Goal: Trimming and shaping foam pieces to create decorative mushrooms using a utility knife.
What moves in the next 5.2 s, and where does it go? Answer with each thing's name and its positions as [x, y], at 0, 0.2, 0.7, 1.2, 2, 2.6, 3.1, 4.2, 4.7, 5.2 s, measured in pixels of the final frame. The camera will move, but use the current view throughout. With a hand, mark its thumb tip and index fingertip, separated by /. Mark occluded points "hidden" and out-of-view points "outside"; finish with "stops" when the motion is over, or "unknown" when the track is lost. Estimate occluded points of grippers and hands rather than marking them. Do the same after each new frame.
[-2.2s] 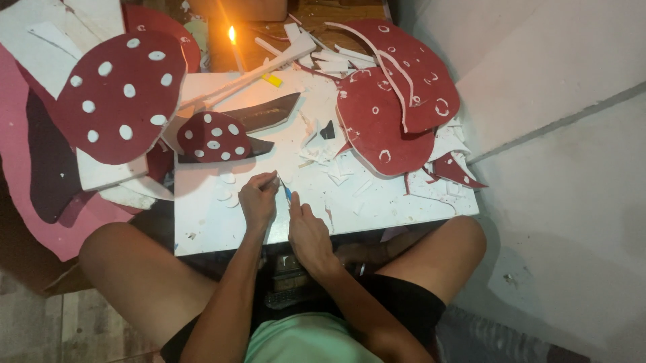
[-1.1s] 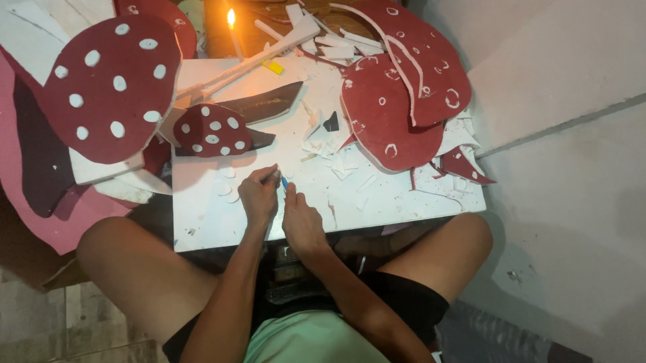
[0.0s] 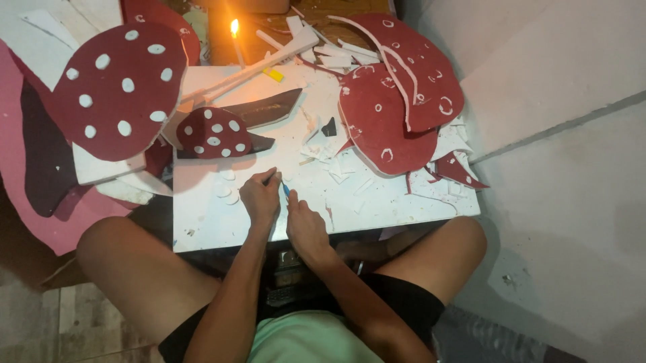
blue utility knife: [287, 192] [295, 209] [290, 165] [296, 164] [300, 180] [281, 171] [286, 196] [275, 202] [276, 203] [290, 215]
small white foam disc: [227, 175] [227, 175] [227, 175] [241, 182] [265, 194] [261, 186] stops
left hand: [278, 175]/[274, 170] [273, 177]/[268, 171] [277, 184]/[272, 175] [232, 183]/[220, 174] [266, 188]/[258, 182] stops
right hand: [291, 210]/[295, 196] [300, 226]/[302, 217] [285, 180]/[292, 178] [289, 182]/[296, 184] [281, 194]/[288, 186] [264, 188]/[270, 180] [283, 205]/[289, 198] [279, 220]/[284, 212] [279, 220]/[284, 218] [292, 230]/[296, 224]

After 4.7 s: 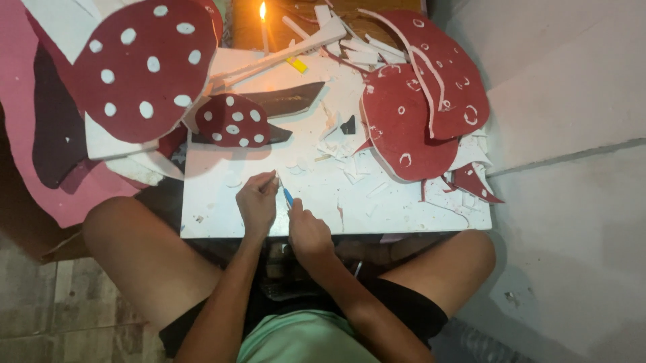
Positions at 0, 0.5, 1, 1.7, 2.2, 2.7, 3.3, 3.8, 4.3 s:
blue utility knife: [289, 198] [305, 213] [291, 202] [287, 195] [286, 193] [287, 197] [313, 200] [300, 192] [294, 197]
left hand: [275, 180]/[273, 173] [276, 181]/[273, 174] [276, 180]/[274, 173] [275, 180]/[272, 174] [277, 180]/[274, 174] [276, 179]/[274, 174] [266, 186]/[264, 176] [236, 187]/[227, 175] [216, 187]/[210, 180]
right hand: [291, 215]/[295, 214] [306, 229]/[310, 222] [294, 219]/[295, 219] [289, 211]/[292, 215] [289, 209]/[292, 213] [288, 210]/[292, 215] [316, 212]/[317, 210] [300, 205]/[302, 202] [295, 211]/[297, 205]

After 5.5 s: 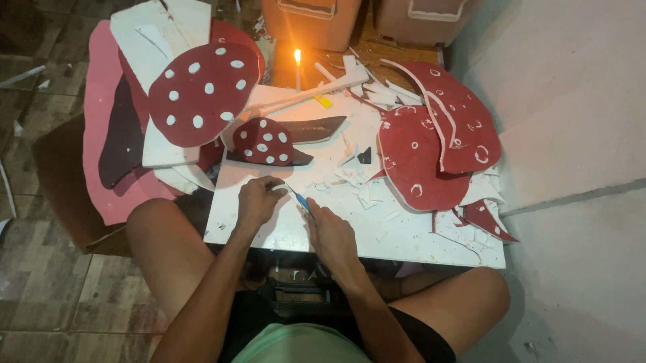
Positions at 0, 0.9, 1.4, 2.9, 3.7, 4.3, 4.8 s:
blue utility knife: [303, 203] [309, 202] [319, 197] [318, 200] [316, 205] [323, 202] [317, 204]
small white foam disc: [280, 188] [286, 183] [277, 184] [286, 184] [297, 194] [288, 187] [294, 190]
left hand: [284, 190]/[281, 182] [290, 186]/[286, 175] [282, 188]/[280, 179] [289, 186]/[286, 180] [300, 196]/[300, 191] [292, 190]/[293, 182] [297, 193]/[293, 187]
right hand: [308, 217]/[309, 201] [311, 215]/[313, 213] [321, 207]/[322, 206] [318, 208]/[322, 198] [314, 212]/[319, 198] [322, 210]/[326, 199] [319, 215]/[321, 203]

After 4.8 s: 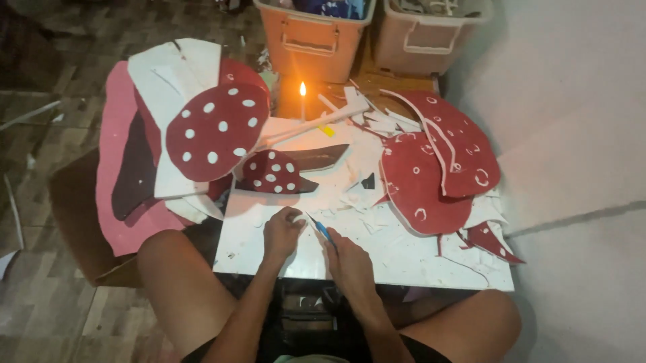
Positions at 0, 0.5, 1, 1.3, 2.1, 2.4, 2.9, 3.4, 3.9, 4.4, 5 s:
blue utility knife: [324, 232] [318, 227] [318, 225] [320, 225] [322, 227] [321, 227] [327, 226] [321, 222] [318, 222] [323, 227] [322, 252]
small white foam disc: [301, 218] [300, 217] [301, 216] [300, 214] [300, 215] [300, 214] [302, 209] [300, 211] [301, 213] [296, 209] [273, 221]
left hand: [304, 220]/[300, 215] [301, 221]/[301, 213] [303, 220]/[302, 212] [303, 217]/[301, 210] [303, 218]/[302, 209] [303, 218]/[302, 211] [303, 213]/[298, 206] [302, 214]/[299, 207] [304, 216]/[301, 208] [300, 211]/[294, 202] [274, 219]/[271, 215]
right hand: [326, 243]/[328, 230] [324, 241]/[323, 230] [323, 238]/[324, 228] [326, 238]/[329, 227] [329, 240]/[327, 228] [327, 239]/[325, 227] [333, 238]/[335, 227] [327, 236]/[328, 224] [325, 236]/[327, 225] [328, 241]/[330, 231] [323, 261]/[325, 254]

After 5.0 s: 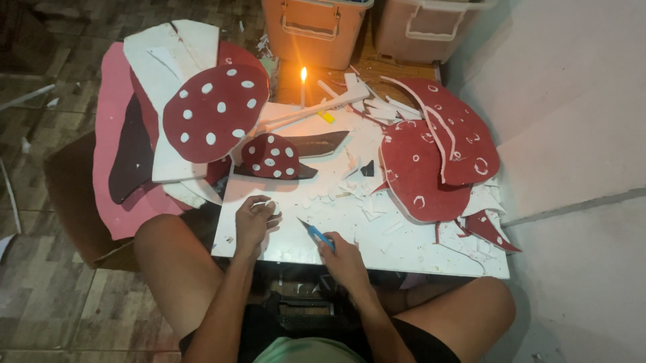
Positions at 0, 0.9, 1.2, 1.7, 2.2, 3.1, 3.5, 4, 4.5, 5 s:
blue utility knife: [320, 237] [314, 238] [308, 230] [305, 223] [303, 223] [300, 222] [299, 221] [308, 238] [304, 224] [302, 224]
small white foam disc: [272, 206] [297, 218] [294, 211] stops
left hand: [273, 204]/[270, 200] [291, 218]/[294, 210] [290, 209]/[288, 206] stops
right hand: [321, 246]/[323, 239] [315, 247]/[310, 238] [305, 239]/[308, 227] [311, 253]/[311, 222] [311, 256]/[308, 223] [307, 250]/[306, 225] [305, 248]/[304, 222] [314, 259]/[315, 237] [308, 250]/[310, 225] [307, 252]/[308, 226]

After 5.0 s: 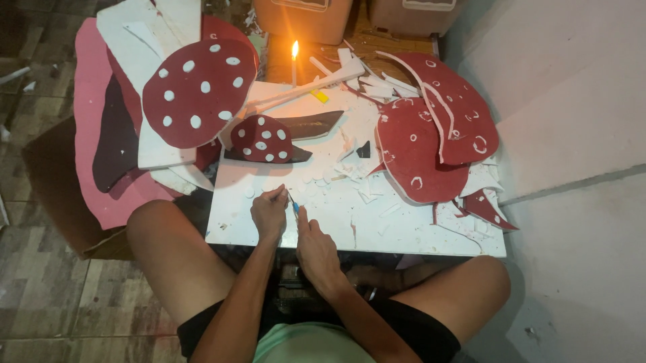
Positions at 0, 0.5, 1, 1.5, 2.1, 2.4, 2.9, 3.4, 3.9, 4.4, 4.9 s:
blue utility knife: [296, 209] [293, 205] [294, 206] [295, 212] [313, 218] [327, 211] [327, 219] [327, 209] [304, 212] [299, 211] [298, 210]
small white foam disc: hidden hidden hidden hidden hidden hidden hidden [271, 191] [281, 194] [282, 193] [287, 193]
left hand: [284, 192]/[282, 187] [284, 192]/[282, 188] [285, 193]/[284, 188] [285, 194]/[283, 189] [282, 194]/[277, 186] [293, 201]/[284, 185] [259, 190]/[252, 187] [276, 198]/[269, 179] [285, 200]/[279, 188] [280, 196]/[275, 189] [286, 194]/[282, 188]
right hand: [302, 236]/[303, 210] [301, 230]/[301, 208] [300, 232]/[301, 209] [299, 236]/[302, 214] [318, 233]/[320, 215] [330, 228]/[333, 210] [328, 228]/[328, 214] [328, 221]/[329, 209] [303, 225]/[304, 210] [299, 223]/[300, 208] [299, 221]/[300, 205]

